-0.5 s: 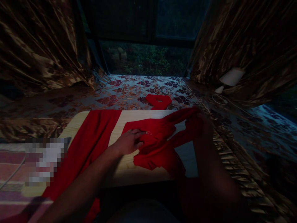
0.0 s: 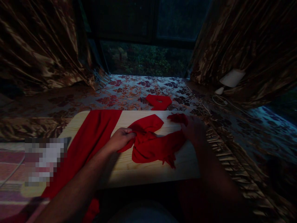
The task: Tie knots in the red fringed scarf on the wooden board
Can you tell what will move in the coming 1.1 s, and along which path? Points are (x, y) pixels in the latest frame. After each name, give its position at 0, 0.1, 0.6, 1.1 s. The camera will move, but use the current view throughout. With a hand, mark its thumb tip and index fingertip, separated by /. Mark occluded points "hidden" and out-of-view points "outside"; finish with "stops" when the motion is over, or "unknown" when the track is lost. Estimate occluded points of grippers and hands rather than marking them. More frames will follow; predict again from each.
red fringed scarf: (153, 141) (150, 141) (141, 130) (134, 125)
left hand: (137, 135)/(133, 141) (139, 135)/(135, 140) (97, 115)/(101, 118) (77, 114)/(82, 112)
right hand: (181, 124)/(181, 118) (160, 136)/(156, 130) (166, 142)/(164, 143) (163, 130)/(164, 124)

